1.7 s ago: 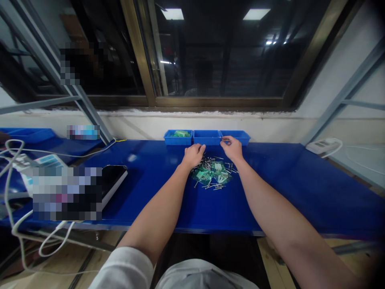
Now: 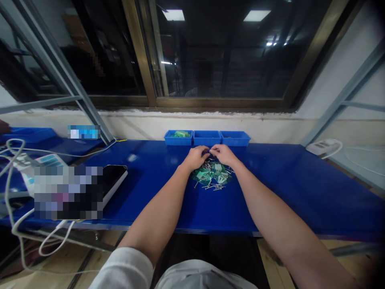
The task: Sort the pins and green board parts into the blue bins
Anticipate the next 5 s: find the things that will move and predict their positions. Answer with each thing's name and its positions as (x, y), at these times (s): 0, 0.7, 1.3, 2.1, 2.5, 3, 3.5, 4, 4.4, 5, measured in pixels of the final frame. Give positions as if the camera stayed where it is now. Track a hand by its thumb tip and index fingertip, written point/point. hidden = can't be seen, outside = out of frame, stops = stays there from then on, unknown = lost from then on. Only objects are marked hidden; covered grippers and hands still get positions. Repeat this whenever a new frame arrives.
left hand: (209, 154)/(210, 152) (206, 148)/(206, 155) (205, 147)/(205, 147) (206, 152)/(203, 145) (208, 156)/(207, 154) (207, 157)/(209, 157) (207, 157)/(209, 156) (208, 153)/(210, 154) (209, 150)/(208, 156) (208, 149)/(207, 156)
right hand: (210, 151)/(210, 153) (208, 150)/(210, 151) (215, 146)/(214, 145) (219, 151)/(223, 135) (211, 154)/(211, 149) (210, 159)/(210, 160) (210, 157)/(210, 158) (212, 148)/(210, 147) stops

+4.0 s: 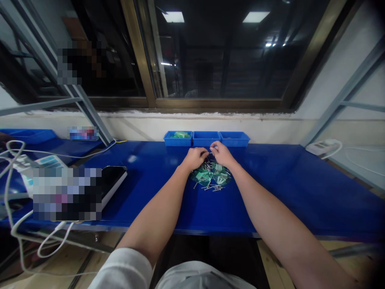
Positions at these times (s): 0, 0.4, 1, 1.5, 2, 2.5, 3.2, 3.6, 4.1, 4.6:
small metal pin: (212, 149) (211, 149) (209, 148) (226, 140) hidden hidden hidden hidden hidden hidden
small metal pin: hidden hidden hidden hidden hidden hidden (209, 152) (209, 149) (210, 150) (219, 148)
right hand: (211, 148)/(210, 148) (211, 146)/(211, 145) (211, 147)/(211, 146) (224, 142)/(223, 138) (224, 146)/(227, 136) (219, 158)/(218, 158) (209, 152)/(209, 153) (211, 149)/(213, 154) (212, 150)/(212, 149) (214, 151)/(215, 150)

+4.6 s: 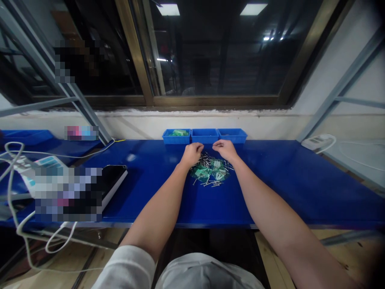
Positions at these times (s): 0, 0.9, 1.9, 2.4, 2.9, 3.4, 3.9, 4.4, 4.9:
right hand: (212, 148)/(213, 147) (209, 154)/(208, 155) (225, 139)/(228, 131) (208, 154)/(207, 155) (208, 156)/(205, 157) (206, 147)/(207, 147) (206, 148)/(206, 148) (208, 146)/(207, 145) (210, 144)/(208, 146)

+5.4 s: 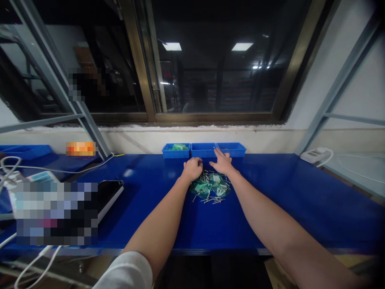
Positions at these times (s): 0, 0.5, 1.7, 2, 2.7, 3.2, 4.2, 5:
right hand: (210, 162)/(214, 149) (207, 169)/(207, 169) (207, 159)/(207, 161) (212, 156)/(210, 157) (218, 158)/(223, 147) (217, 159)/(221, 147) (206, 169)/(207, 171) (207, 162)/(207, 162)

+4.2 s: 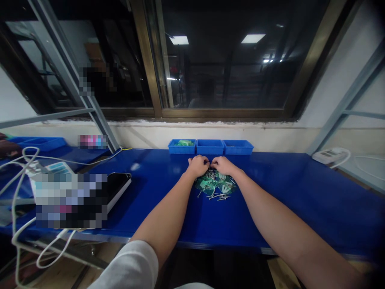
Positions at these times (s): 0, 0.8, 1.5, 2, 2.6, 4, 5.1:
small metal pin: hidden (214, 156) (213, 157) (236, 148) hidden hidden hidden
left hand: (209, 163)/(209, 163) (207, 158)/(208, 163) (208, 157)/(209, 160) (205, 158)/(206, 157) (207, 161)/(208, 160) (209, 159)/(211, 157) (205, 161)/(202, 158)
right hand: (211, 165)/(212, 167) (212, 158)/(213, 158) (217, 154)/(215, 156) (234, 150)/(235, 145) (213, 162)/(214, 161) (212, 156)/(212, 160) (226, 151)/(229, 143)

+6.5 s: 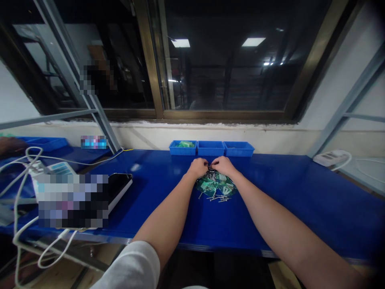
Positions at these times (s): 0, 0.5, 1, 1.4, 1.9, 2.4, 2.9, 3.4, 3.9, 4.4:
pile of pins and green board parts: (217, 185) (217, 185) (217, 185) (217, 185) (217, 185) (217, 185) (217, 185) (219, 184) (219, 180) (218, 177)
left hand: (206, 165)/(209, 165) (207, 166)/(209, 165) (208, 161)/(209, 163) (208, 156)/(208, 161) (209, 156)/(209, 159) (209, 159)/(208, 160) (212, 163)/(208, 160) (218, 190)/(214, 164) (226, 187)/(224, 168) (224, 172)/(215, 158)
right hand: (212, 166)/(210, 167) (213, 167)/(211, 169) (213, 161)/(211, 162) (213, 159)/(212, 159) (219, 152)/(217, 155) (227, 153)/(235, 144) (227, 154)/(236, 144) (226, 156)/(225, 157) (228, 150)/(227, 150) (229, 147)/(228, 152)

